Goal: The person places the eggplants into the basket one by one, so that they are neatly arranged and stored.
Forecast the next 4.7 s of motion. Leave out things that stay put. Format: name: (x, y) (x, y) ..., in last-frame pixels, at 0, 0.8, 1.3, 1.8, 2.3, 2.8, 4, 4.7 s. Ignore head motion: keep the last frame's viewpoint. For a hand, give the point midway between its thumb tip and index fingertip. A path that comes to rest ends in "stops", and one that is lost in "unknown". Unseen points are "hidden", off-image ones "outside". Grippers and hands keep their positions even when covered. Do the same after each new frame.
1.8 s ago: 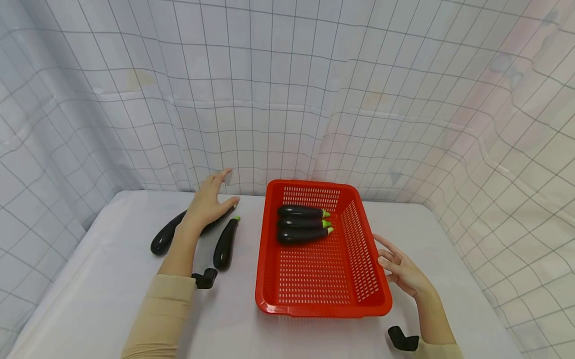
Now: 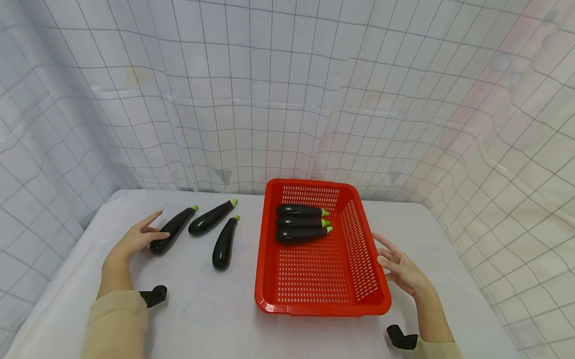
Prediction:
dark purple eggplant: (172, 230) (176, 230) (183, 218) (200, 206) (225, 200) (257, 202) (308, 224) (315, 240)
left hand: (157, 221) (161, 227) (167, 216) (185, 205) (209, 200) (243, 204) (293, 229) (301, 246)

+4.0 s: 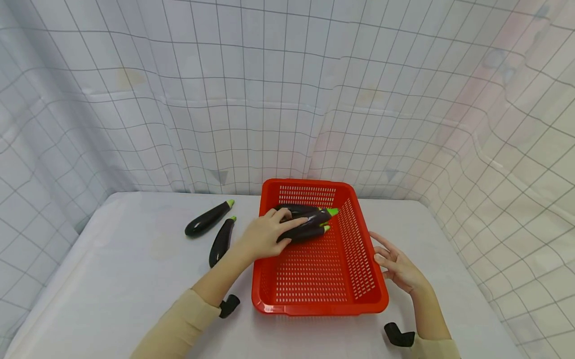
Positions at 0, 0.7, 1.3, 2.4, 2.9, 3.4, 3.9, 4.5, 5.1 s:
dark purple eggplant: (305, 223) (311, 240) (306, 248) (305, 250) (305, 251) (300, 251) stops
left hand: (290, 229) (298, 245) (292, 251) (287, 254) (292, 250) (289, 228) (256, 195) (212, 187) (190, 199)

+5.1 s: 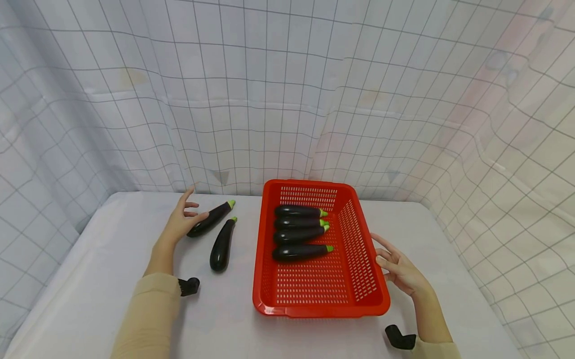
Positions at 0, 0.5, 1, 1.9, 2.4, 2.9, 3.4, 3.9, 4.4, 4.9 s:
dark purple eggplant: (210, 219) (210, 219) (207, 220) (213, 215) (222, 208) (238, 201) (261, 205) (285, 215) (306, 234) (313, 253)
left hand: (191, 200) (190, 209) (190, 212) (199, 213) (208, 207) (224, 203) (247, 209) (272, 223) (292, 243) (300, 260)

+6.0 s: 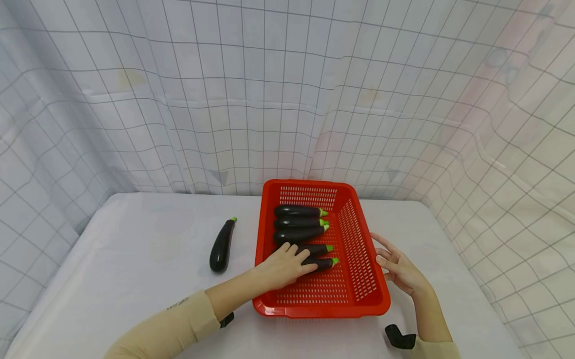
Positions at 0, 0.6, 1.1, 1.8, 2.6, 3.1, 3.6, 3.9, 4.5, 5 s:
left hand: (299, 273) (292, 275) (290, 274) (290, 273) (289, 244) (247, 219) (213, 217) (202, 221) (199, 229) (209, 233)

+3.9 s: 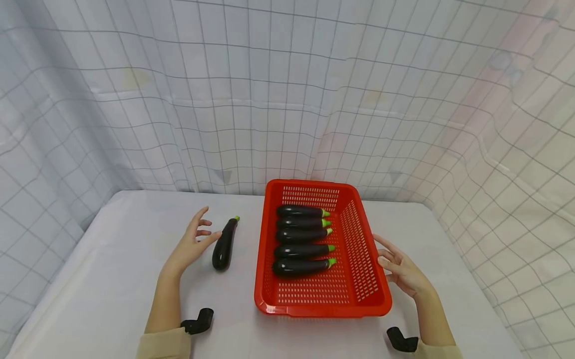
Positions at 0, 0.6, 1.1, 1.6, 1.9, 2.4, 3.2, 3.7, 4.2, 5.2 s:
dark purple eggplant: (224, 243) (224, 243) (225, 244) (227, 243) (228, 242) (227, 231) (236, 216) (253, 214) (273, 218) (314, 253)
left hand: (205, 219) (202, 227) (212, 231) (216, 235) (218, 236) (217, 230) (224, 216) (242, 215) (262, 222) (302, 265)

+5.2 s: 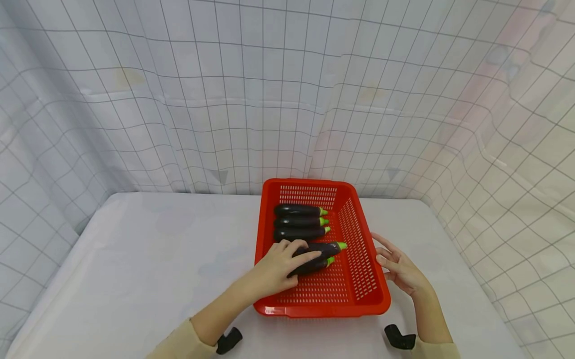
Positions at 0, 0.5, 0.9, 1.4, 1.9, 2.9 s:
dark purple eggplant: (312, 253) (314, 275) (314, 283) (311, 286) (310, 288) (309, 291)
left hand: (300, 265) (303, 283) (302, 290) (300, 293) (300, 296) (300, 288)

